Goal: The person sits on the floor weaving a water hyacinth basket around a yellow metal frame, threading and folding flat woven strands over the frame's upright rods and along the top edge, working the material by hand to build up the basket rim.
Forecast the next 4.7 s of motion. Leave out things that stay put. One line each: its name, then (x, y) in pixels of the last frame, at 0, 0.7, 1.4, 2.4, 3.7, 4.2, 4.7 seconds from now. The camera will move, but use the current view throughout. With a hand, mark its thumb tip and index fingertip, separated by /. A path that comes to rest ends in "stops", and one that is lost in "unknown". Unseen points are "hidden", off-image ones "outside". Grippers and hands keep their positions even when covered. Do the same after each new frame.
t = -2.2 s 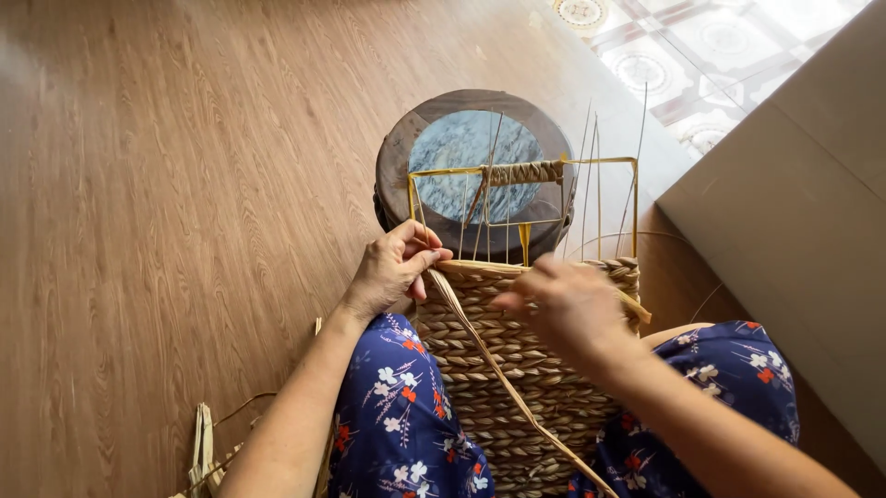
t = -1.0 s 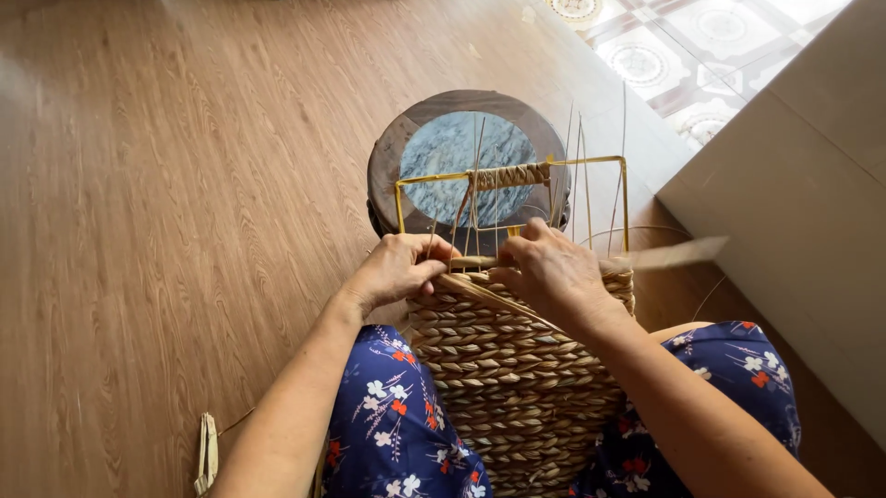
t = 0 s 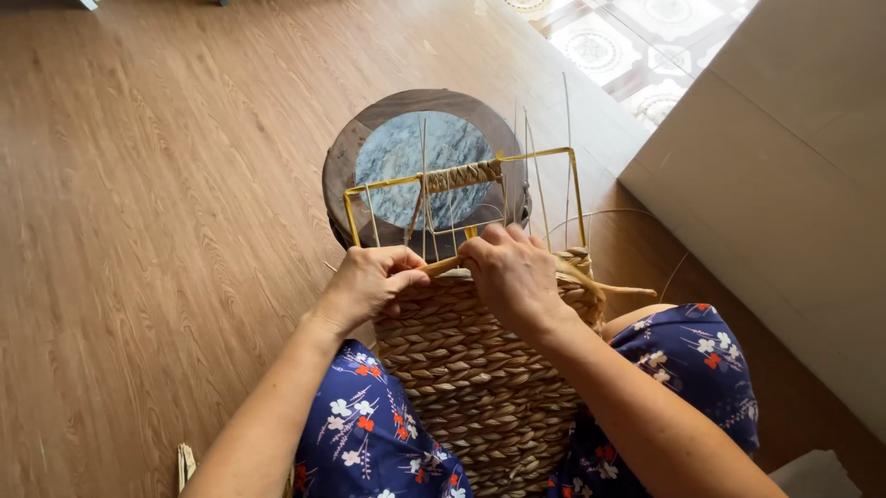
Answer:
water hyacinth strand: (446, 266) (475, 199) (481, 270) (576, 282) (485, 291) (474, 276) (510, 248)
water hyacinth strand: (588, 282) (467, 283) (502, 299) (512, 221) (473, 269) (623, 301) (536, 283)
left hand: (425, 274)/(426, 273) (413, 245)/(415, 248) (425, 249)/(431, 255) (437, 262)/(441, 257) (453, 261)/(439, 232) (462, 275)/(466, 270) (464, 272)/(465, 269)
right hand: (461, 256)/(465, 253) (462, 224)/(461, 230) (496, 274)/(526, 274) (459, 257)/(461, 258) (481, 268)/(506, 268) (485, 278)/(493, 272) (545, 236)/(540, 222)

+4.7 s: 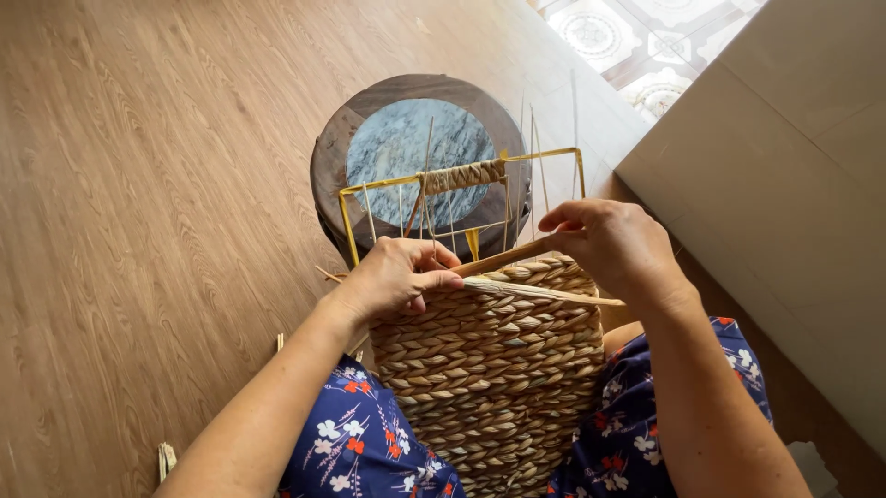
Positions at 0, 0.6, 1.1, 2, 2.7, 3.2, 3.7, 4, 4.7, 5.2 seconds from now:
water hyacinth strand: (509, 256) (567, 201) (497, 271) (487, 270) (603, 288) (590, 303) (590, 303) (590, 303) (514, 293) (618, 199)
water hyacinth strand: (533, 290) (590, 305) (514, 309) (486, 283) (547, 240) (451, 222) (485, 235) (504, 240) (586, 257) (503, 273)
left hand: (458, 277)/(458, 273) (442, 265)/(450, 255) (459, 275)/(463, 271) (458, 254)/(456, 249) (470, 278)/(454, 276) (467, 268)/(447, 244) (462, 244)/(469, 251) (467, 263)/(470, 261) (468, 268)/(487, 241) (481, 255)/(485, 248)
right hand: (546, 243)/(541, 226) (467, 246)/(457, 242) (493, 251)/(497, 229) (503, 295)/(511, 288) (500, 258)/(505, 246) (482, 252)/(481, 245) (498, 229)/(497, 234) (534, 240)/(521, 223) (529, 305)/(534, 294) (511, 259)/(510, 260)

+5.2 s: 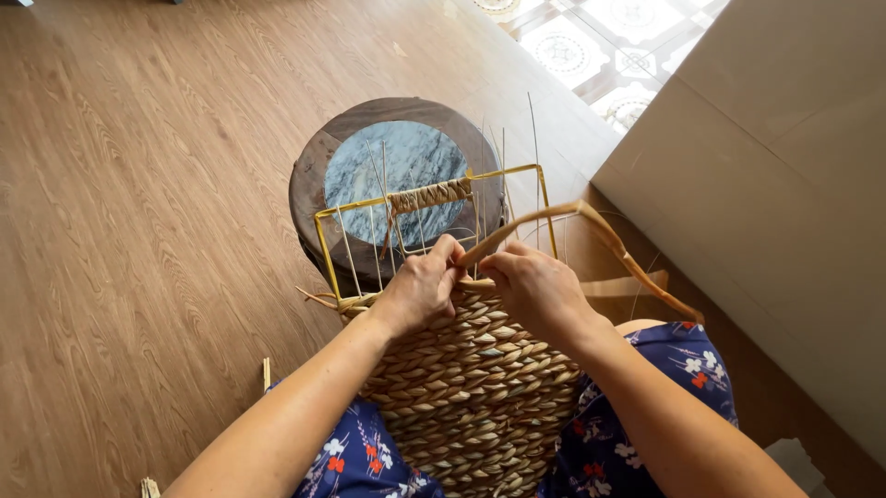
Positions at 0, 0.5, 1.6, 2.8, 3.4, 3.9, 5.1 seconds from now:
water hyacinth strand: (574, 209) (517, 210) (502, 265) (513, 264) (534, 269) (554, 286) (527, 276)
water hyacinth strand: (478, 285) (619, 327) (620, 253) (538, 285) (520, 255) (579, 211) (526, 260)
left hand: (456, 268)/(460, 261) (461, 256)/(464, 257) (487, 268)/(482, 263) (480, 249)/(481, 251) (502, 267)/(505, 260) (493, 257)/(494, 250) (504, 265)/(497, 227)
right hand: (485, 271)/(484, 272) (486, 264)/(477, 262) (509, 266)/(502, 259) (522, 273)/(569, 267) (537, 250)/(541, 240) (505, 216)/(502, 224) (540, 293)/(549, 286)

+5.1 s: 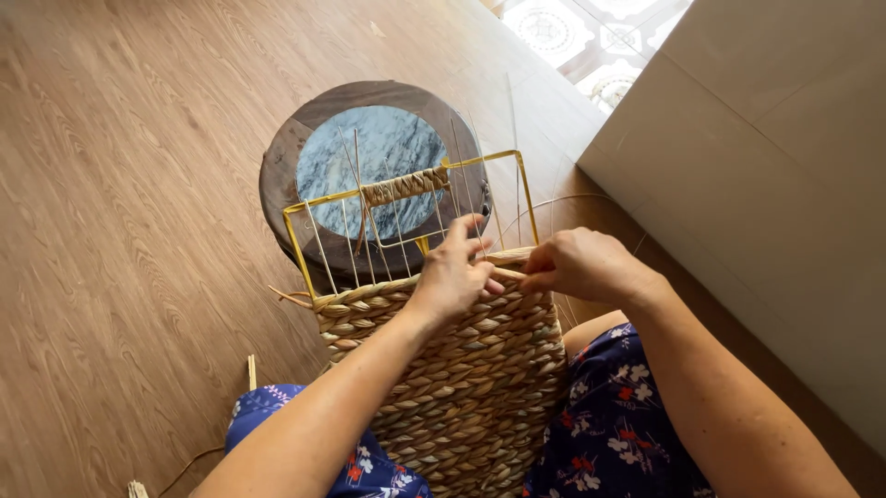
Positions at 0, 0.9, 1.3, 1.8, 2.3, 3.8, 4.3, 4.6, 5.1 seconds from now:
water hyacinth strand: (509, 274) (531, 262) (523, 249) (527, 249) (525, 261) (553, 271) (532, 244) (517, 228) (541, 201)
water hyacinth strand: (509, 256) (564, 294) (547, 271) (552, 274) (535, 248) (527, 245) (549, 254) (562, 259) (584, 268)
left hand: (488, 261)/(480, 222) (491, 237)/(484, 242) (499, 229)/(502, 233) (516, 248)/(494, 236) (510, 237)/(513, 237) (507, 223)/(499, 223) (518, 232)/(520, 225) (523, 229)/(513, 240) (522, 230)/(516, 226)
right hand: (526, 289)/(535, 281) (504, 227)/(488, 193) (538, 249)/(552, 247) (541, 250)/(551, 248) (555, 254)/(560, 259) (540, 247)/(561, 249) (545, 250)/(563, 243) (520, 225)/(508, 212) (536, 206)/(532, 215)

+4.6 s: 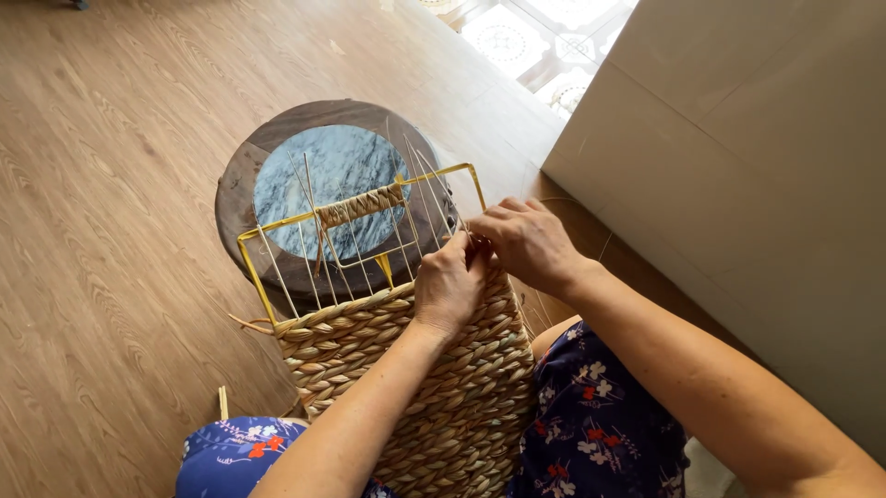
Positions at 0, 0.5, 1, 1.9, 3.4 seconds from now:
water hyacinth strand: (479, 241) (502, 213) (517, 224) (488, 243) hidden
water hyacinth strand: (526, 268) (548, 275) (553, 272) (575, 208) (452, 317)
left hand: (485, 242)/(477, 253) (486, 243)/(480, 238) (495, 253)/(494, 235) (473, 249)/(480, 233) (467, 253)/(471, 257)
right hand: (482, 238)/(469, 226) (498, 218)/(494, 227) (515, 224)/(523, 230) (486, 252)/(494, 243) (477, 231)/(480, 232)

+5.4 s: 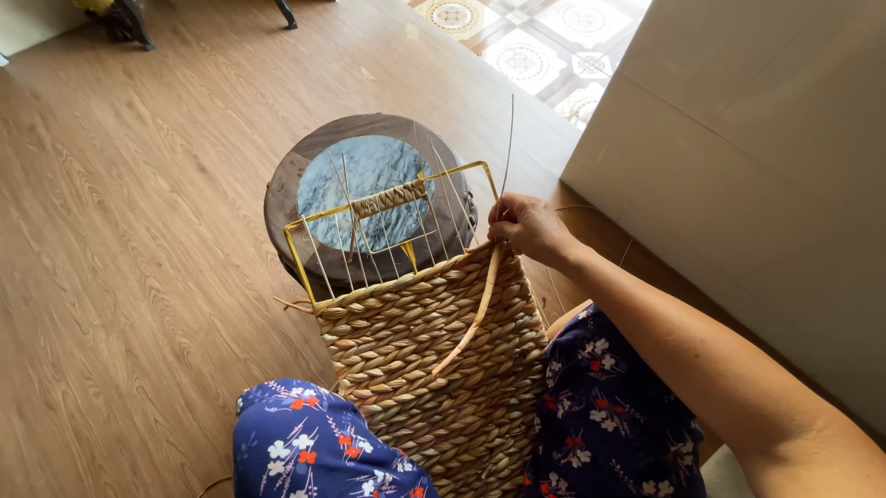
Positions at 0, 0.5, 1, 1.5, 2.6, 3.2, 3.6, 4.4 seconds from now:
water hyacinth strand: (479, 313) (479, 315) (480, 320) (481, 315) (488, 257) (377, 218) (471, 166) (431, 218)
spare water hyacinth strand: hidden hidden (161, 457) (319, 302) (372, 314) (455, 254) (355, 327) (381, 292)
right hand: (492, 229)/(495, 227) (493, 229)/(495, 226) (492, 230)/(497, 229) (494, 229)/(498, 227) (487, 214)/(486, 211) (470, 225)/(478, 228) (484, 216)/(483, 217) (474, 226)/(470, 231)

